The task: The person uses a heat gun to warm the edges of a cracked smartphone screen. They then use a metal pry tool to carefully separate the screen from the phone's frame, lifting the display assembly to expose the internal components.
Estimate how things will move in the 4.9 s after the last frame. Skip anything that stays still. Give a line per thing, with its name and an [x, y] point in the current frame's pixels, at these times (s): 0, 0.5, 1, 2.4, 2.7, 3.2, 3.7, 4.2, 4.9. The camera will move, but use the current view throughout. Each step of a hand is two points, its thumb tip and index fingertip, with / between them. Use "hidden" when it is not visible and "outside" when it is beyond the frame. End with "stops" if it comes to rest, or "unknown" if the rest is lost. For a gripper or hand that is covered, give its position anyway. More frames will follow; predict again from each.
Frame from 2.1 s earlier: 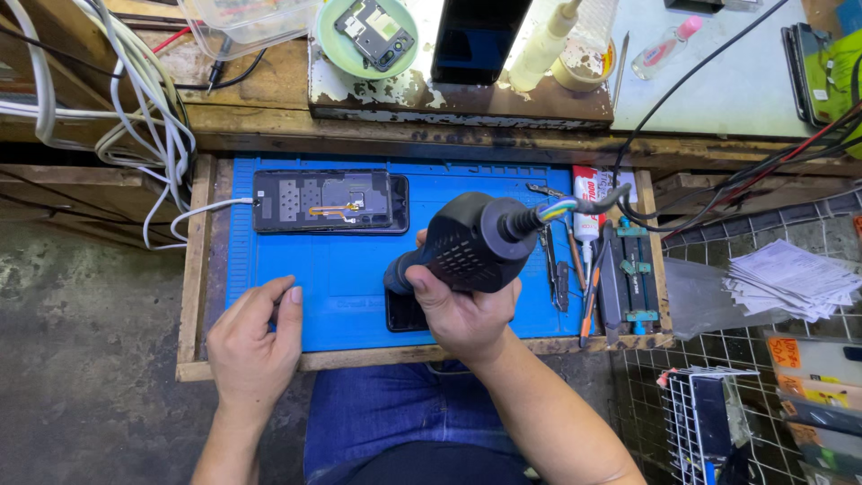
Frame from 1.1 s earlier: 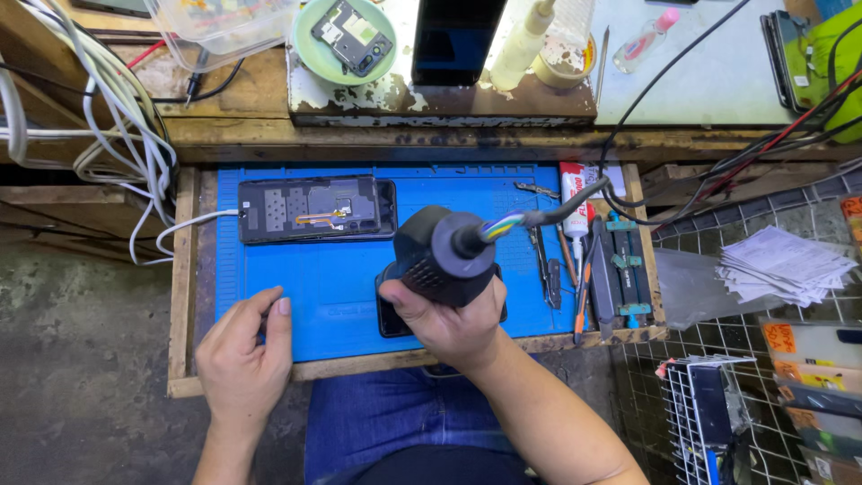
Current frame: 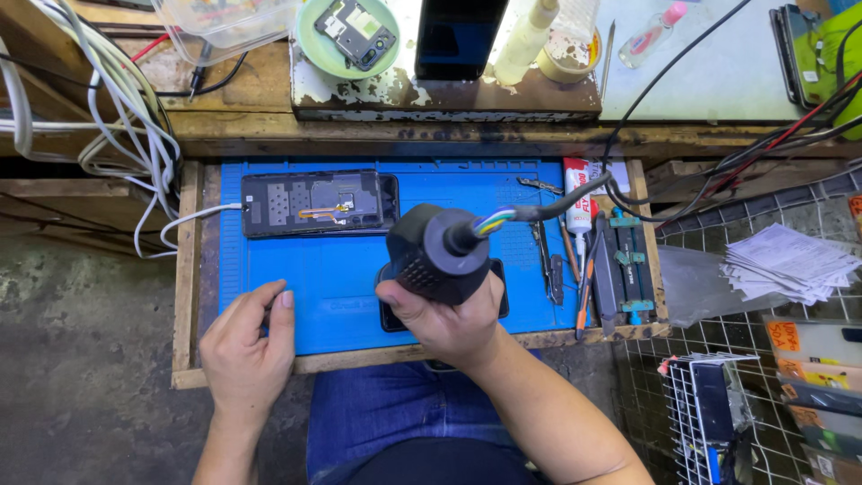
black corded heat gun: [436, 255] [440, 308] [529, 290] [553, 299] [582, 307] [538, 311] [616, 313] [636, 297] [638, 248]
right hand: [379, 292]/[412, 252] [389, 347]/[420, 295] [469, 320]/[494, 278] [484, 323]/[504, 297] [511, 323]/[534, 299] [473, 342]/[497, 304] [553, 326]/[578, 296] [573, 308]/[616, 273] [572, 259]/[608, 232]

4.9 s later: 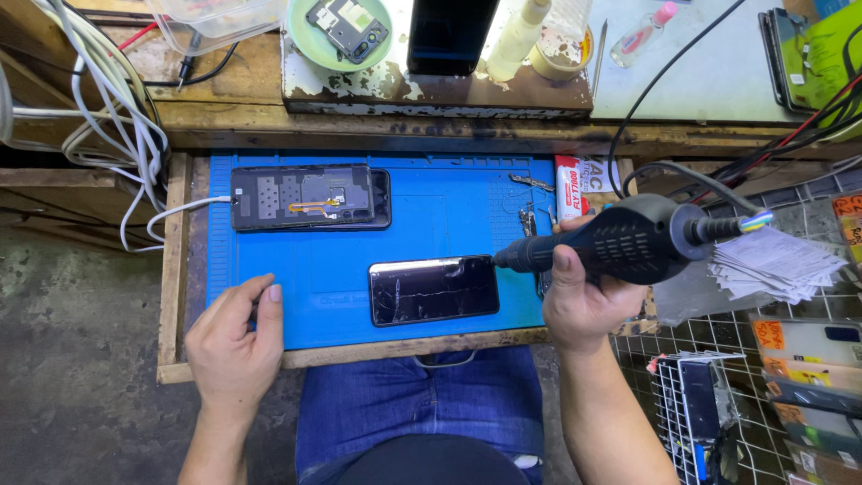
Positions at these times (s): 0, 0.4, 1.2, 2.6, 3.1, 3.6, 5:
black corded heat gun: [624, 241] [593, 228] [566, 227] [565, 316] [605, 313] [597, 321] [457, 316]
right hand: [560, 252]/[595, 226] [530, 240]/[565, 213] [505, 244]/[537, 215] [504, 333]/[538, 293] [541, 325]/[572, 292] [533, 330]/[569, 294] [395, 346]/[432, 296]

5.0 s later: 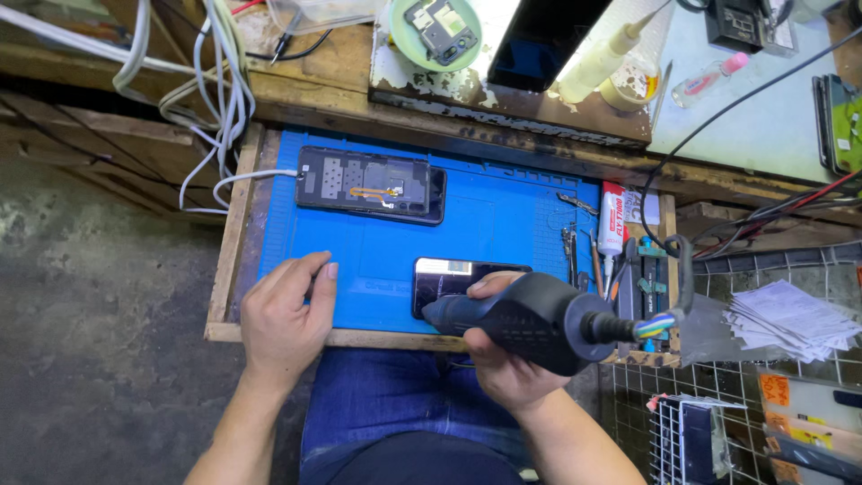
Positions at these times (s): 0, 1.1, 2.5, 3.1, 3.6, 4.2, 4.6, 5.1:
black corded heat gun: [528, 321] [516, 294] [524, 240] [568, 244] [611, 255] [644, 262] [660, 272] [670, 308]
right hand: [462, 340]/[505, 297] [453, 315]/[490, 268] [456, 260]/[492, 223] [502, 257]/[534, 228] [544, 261]/[573, 237] [578, 265]/[608, 245] [592, 274]/[624, 252] [603, 309]/[632, 285]

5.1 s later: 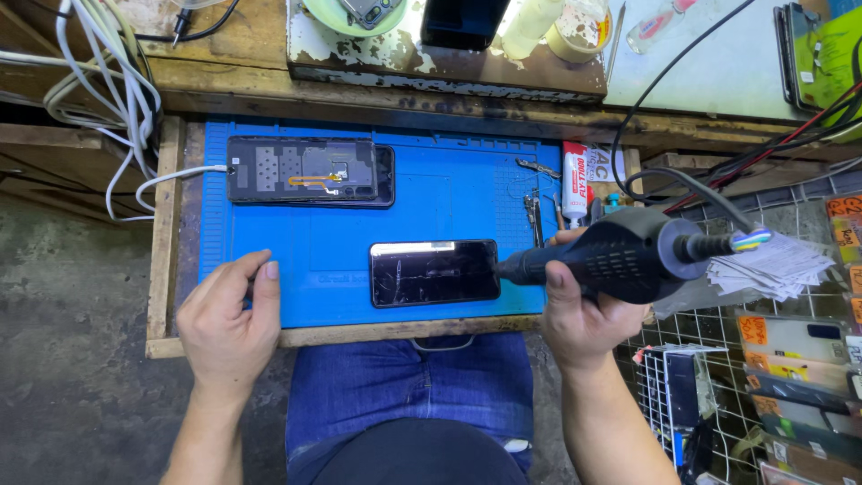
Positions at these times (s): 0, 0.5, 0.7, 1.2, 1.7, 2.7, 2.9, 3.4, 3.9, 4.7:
black corded heat gun: [616, 256] [628, 275] [627, 292] [580, 303] [496, 309] [619, 310] [618, 312] [630, 316] [637, 306] [632, 298]
right hand: [549, 266]/[578, 237] [559, 285]/[591, 254] [561, 300]/[594, 273] [515, 315]/[542, 284] [438, 337]/[473, 290] [563, 317]/[611, 284] [561, 321]/[599, 288] [570, 319]/[609, 288] [574, 311]/[611, 280] [569, 303]/[603, 279]

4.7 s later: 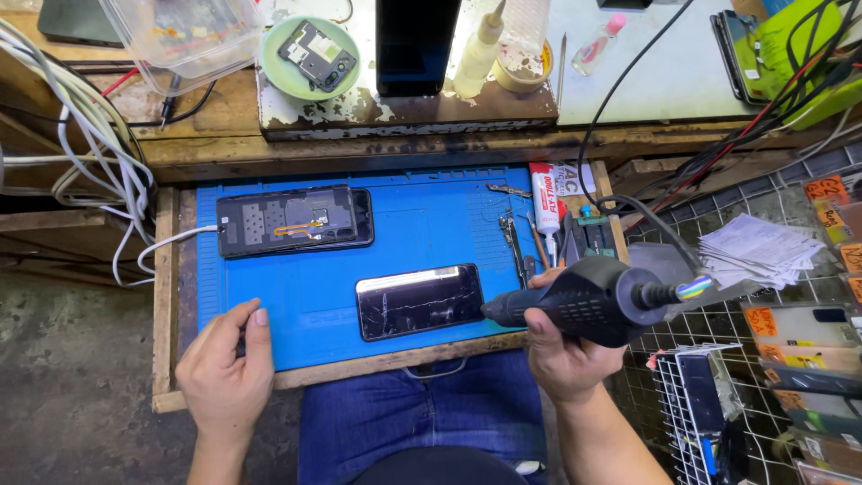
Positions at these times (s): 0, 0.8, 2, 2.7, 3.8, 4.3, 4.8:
black corded heat gun: [585, 302] [574, 261] [452, 311] [432, 271] [528, 238] [557, 242] [598, 292]
right hand: [527, 314]/[557, 287] [515, 273]/[544, 246] [399, 350]/[421, 304] [377, 303]/[405, 261] [473, 256]/[500, 229] [503, 254]/[533, 230] [552, 307]/[589, 274]

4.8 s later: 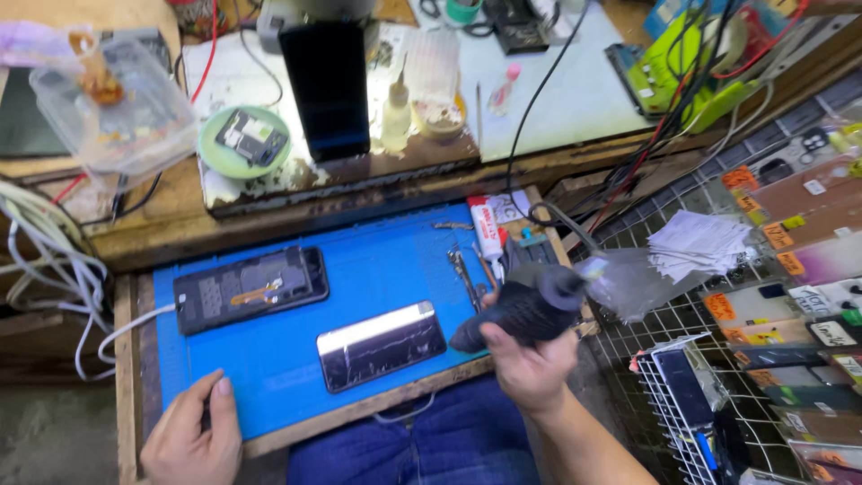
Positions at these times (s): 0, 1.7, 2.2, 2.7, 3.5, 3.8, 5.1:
black corded heat gun: [525, 309] outside outside hidden hidden hidden hidden
right hand: [488, 329]/[516, 294] outside outside outside [519, 341]/[520, 326] [487, 336]/[492, 320] [519, 325]/[521, 312]

